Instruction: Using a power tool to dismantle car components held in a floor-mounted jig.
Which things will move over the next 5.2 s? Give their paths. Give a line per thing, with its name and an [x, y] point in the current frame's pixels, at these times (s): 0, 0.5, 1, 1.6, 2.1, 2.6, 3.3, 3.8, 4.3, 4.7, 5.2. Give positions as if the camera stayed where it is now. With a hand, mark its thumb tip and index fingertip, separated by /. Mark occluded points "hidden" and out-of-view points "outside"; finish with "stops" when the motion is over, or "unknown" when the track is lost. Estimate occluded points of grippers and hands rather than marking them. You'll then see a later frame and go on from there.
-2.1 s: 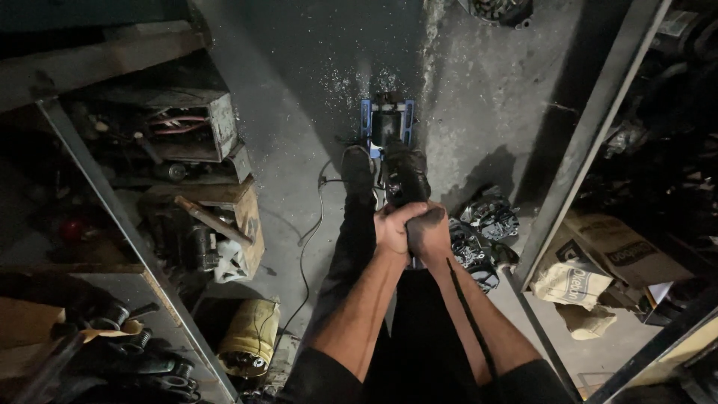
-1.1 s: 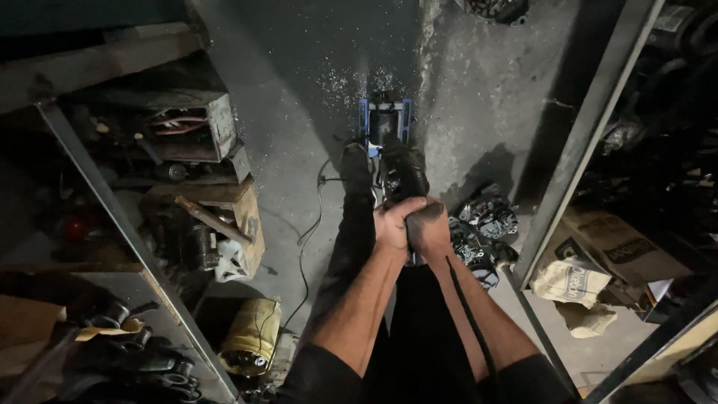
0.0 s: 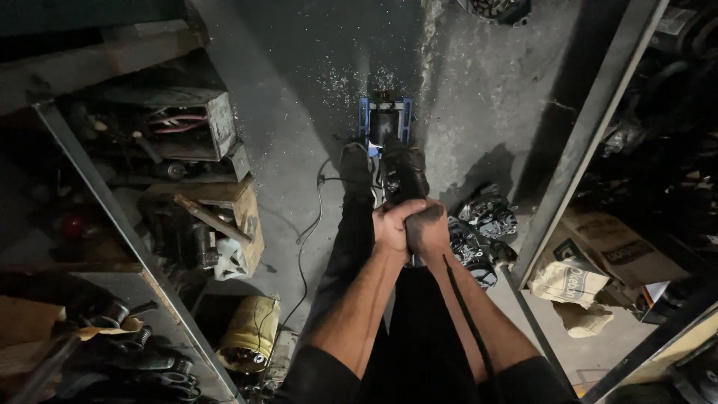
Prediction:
black corded power drill: [404, 184] [406, 183] [407, 188] [410, 189] [407, 208] [400, 241] [407, 193] [407, 170] [403, 165] stops
left hand: [418, 204]/[418, 203] [423, 203]/[420, 198] [446, 211]/[428, 200] [443, 210]/[422, 193] [441, 225]/[407, 212] [432, 256]/[405, 249] [440, 207]/[409, 195] [443, 190]/[412, 185] [438, 185]/[400, 173] [439, 190]/[412, 187] [439, 185]/[408, 174]
right hand: [410, 207]/[409, 210] [413, 202]/[412, 205] [392, 199]/[428, 201] [412, 205]/[410, 209] [412, 217]/[406, 219] [410, 247]/[400, 244] [412, 204]/[403, 199] [401, 182]/[399, 181] [403, 177]/[398, 177] [412, 174]/[401, 175] [410, 173]/[404, 174]

